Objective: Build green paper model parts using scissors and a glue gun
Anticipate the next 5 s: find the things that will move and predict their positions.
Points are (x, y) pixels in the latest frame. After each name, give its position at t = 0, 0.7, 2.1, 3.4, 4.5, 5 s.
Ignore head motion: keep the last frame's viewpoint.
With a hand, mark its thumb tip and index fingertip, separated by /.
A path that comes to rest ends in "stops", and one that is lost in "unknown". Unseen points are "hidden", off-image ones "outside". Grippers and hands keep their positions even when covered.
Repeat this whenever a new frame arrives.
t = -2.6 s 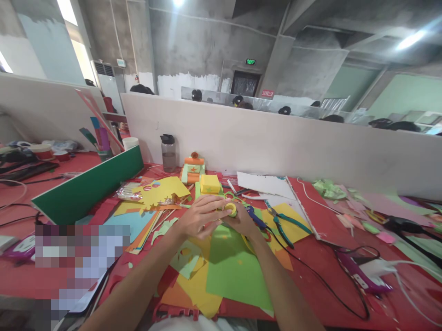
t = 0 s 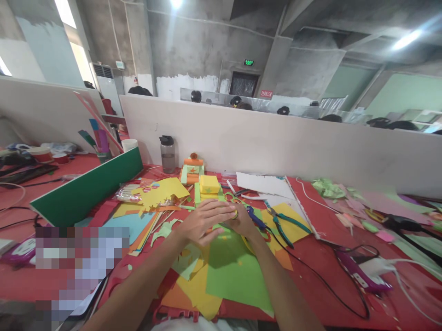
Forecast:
left hand: (223, 232)/(237, 215) (224, 238)/(235, 218) (216, 223)/(230, 211) (220, 215)/(224, 199) (222, 211)/(218, 203) (220, 206)/(218, 202)
right hand: (221, 217)/(222, 217) (220, 216)/(222, 219) (221, 214)/(229, 217) (217, 217)/(226, 221) (222, 209)/(231, 213) (227, 204)/(229, 201)

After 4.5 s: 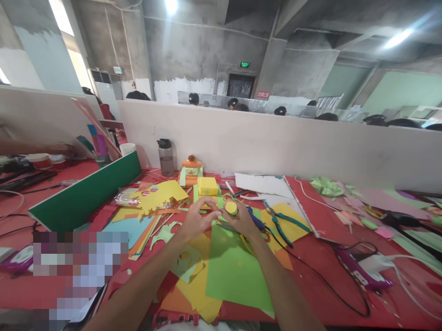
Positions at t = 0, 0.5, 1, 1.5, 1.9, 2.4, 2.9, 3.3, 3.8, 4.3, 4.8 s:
green paper tube with yellow end cap: (231, 211) (235, 211) (238, 207) (238, 206) (240, 206) (230, 217) (220, 209) (217, 207) (218, 204) stops
left hand: (220, 212)/(216, 205) (218, 207)/(217, 203) (219, 208)/(220, 210) (222, 212)/(221, 215) (224, 215)/(218, 217) (224, 215)/(226, 203) (224, 215)/(222, 204) (220, 209)/(215, 192) (220, 209)/(220, 198) (220, 211)/(221, 196) (220, 212)/(224, 197)
right hand: (220, 211)/(229, 214) (225, 205)/(227, 202) (241, 189)/(233, 198) (240, 189)/(232, 193) (242, 188)/(233, 196) (231, 202)/(229, 207) (223, 202)/(222, 204) (226, 206)/(228, 208) (223, 205)/(223, 203) (227, 200)/(225, 203) (226, 201)/(226, 203)

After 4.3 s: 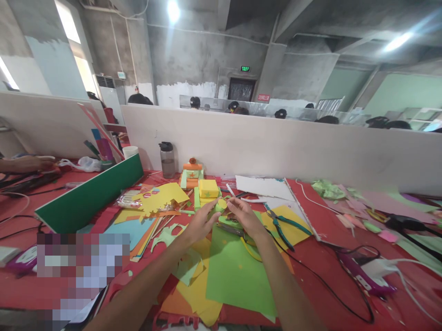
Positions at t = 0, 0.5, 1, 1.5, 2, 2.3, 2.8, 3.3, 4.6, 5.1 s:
green paper tube with yellow end cap: (221, 207) (221, 208) (221, 208) (216, 208) (209, 210) (204, 209) (203, 211) (202, 212) (209, 215) (210, 215)
yellow-handled scissors: (242, 236) (242, 236) (242, 236) (242, 236) (242, 236) (242, 236) (242, 236) (242, 236) (234, 214) (234, 213)
left hand: (220, 213)/(222, 199) (220, 214)/(224, 199) (221, 216)/(220, 195) (218, 208)/(214, 191) (209, 198)/(207, 190) (205, 197)/(205, 189) (207, 199)/(207, 193) (205, 198)/(210, 201) (214, 204)/(214, 198) (215, 205)/(214, 200)
right hand: (227, 202)/(226, 206) (226, 204)/(227, 205) (226, 204)/(226, 204) (233, 205)/(234, 207) (252, 250)/(241, 234) (254, 248)/(243, 228) (253, 247)/(241, 229) (249, 244)/(241, 228) (231, 218)/(231, 205) (231, 216)/(231, 206)

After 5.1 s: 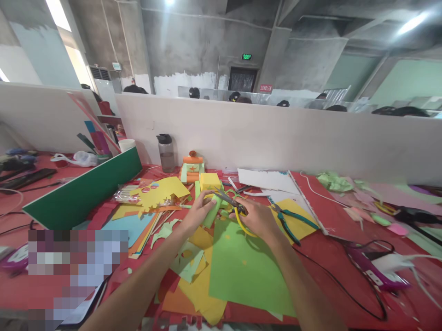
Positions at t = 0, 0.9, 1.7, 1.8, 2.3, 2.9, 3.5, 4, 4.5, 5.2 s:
green paper tube with yellow end cap: (212, 210) (211, 209) (211, 210) (211, 210) (211, 208) (212, 209) (212, 205) (211, 199) (223, 205) (229, 208)
yellow-handled scissors: (238, 208) (237, 207) (237, 207) (237, 207) (236, 207) (236, 207) (241, 203) (243, 226) (236, 235) (236, 235)
left hand: (218, 199)/(216, 194) (218, 198)/(215, 195) (218, 199)/(217, 192) (218, 199)/(217, 193) (218, 199)/(216, 192) (218, 200)/(216, 192) (218, 199)/(215, 191) (210, 195)/(208, 183) (223, 205)/(224, 190) (225, 212)/(226, 198)
right hand: (234, 210)/(234, 200) (235, 209)/(234, 200) (233, 209)/(235, 200) (233, 209)/(235, 201) (232, 210)/(234, 201) (232, 210)/(234, 201) (238, 204)/(239, 199) (249, 230)/(238, 219) (227, 213)/(223, 193) (225, 214)/(223, 205)

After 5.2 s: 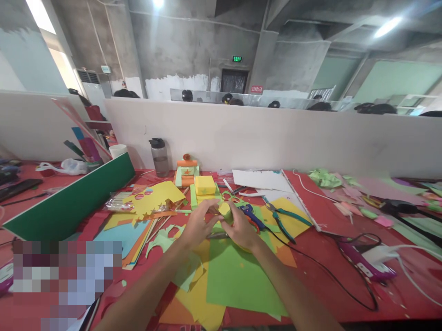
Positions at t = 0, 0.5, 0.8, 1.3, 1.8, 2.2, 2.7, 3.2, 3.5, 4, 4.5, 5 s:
green paper tube with yellow end cap: (224, 211) (231, 220) (233, 218) (234, 216) (235, 215) (233, 216) (231, 218) (233, 212) (231, 213) (228, 217) (240, 214) (220, 201)
left hand: (221, 215)/(221, 201) (222, 223)/(232, 213) (224, 230)/(236, 221) (220, 228)/(233, 216) (219, 226)/(231, 213) (219, 221)/(227, 211) (222, 220)/(221, 221) (231, 239)/(232, 240) (223, 222)/(219, 216) (224, 222)/(223, 213) (225, 220)/(225, 208) (217, 207)/(215, 203)
right hand: (221, 218)/(218, 208) (219, 222)/(219, 218) (221, 220)/(227, 223) (220, 217)/(223, 219) (221, 218)/(227, 220) (220, 218)/(230, 221) (218, 221)/(232, 223) (223, 213)/(233, 215) (220, 215)/(230, 217) (217, 219)/(225, 220) (238, 198)/(234, 208) (227, 205)/(226, 197)

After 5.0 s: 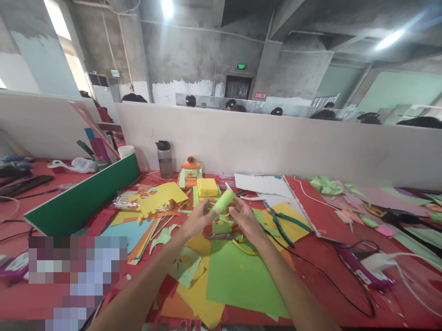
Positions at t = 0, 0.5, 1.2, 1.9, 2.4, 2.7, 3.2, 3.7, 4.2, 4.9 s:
green paper tube with yellow end cap: (222, 202) (185, 203) (185, 211) stops
yellow-handled scissors: (233, 238) (233, 238) (233, 238) (232, 238) (248, 253) (247, 198) (248, 202) (255, 206) stops
blue glue gun: (251, 219) (251, 219) (251, 219) (251, 219) (251, 219) (251, 219) (251, 219) (251, 219) (259, 208) (263, 205)
left hand: (219, 208)/(217, 204) (184, 201)/(178, 198) (202, 182)/(202, 185) (211, 206)/(209, 207) (210, 214)/(204, 216) (213, 218)/(212, 217) (215, 224)/(221, 226) (218, 226)/(221, 233) (215, 215)/(216, 218) (233, 219)/(239, 205)
right hand: (229, 207)/(228, 199) (227, 208)/(228, 204) (225, 215)/(225, 216) (218, 235)/(218, 233) (231, 231)/(224, 230) (245, 199)/(241, 197) (243, 204)/(238, 201) (251, 223)/(241, 213) (259, 209)/(258, 204) (265, 205)/(266, 205)

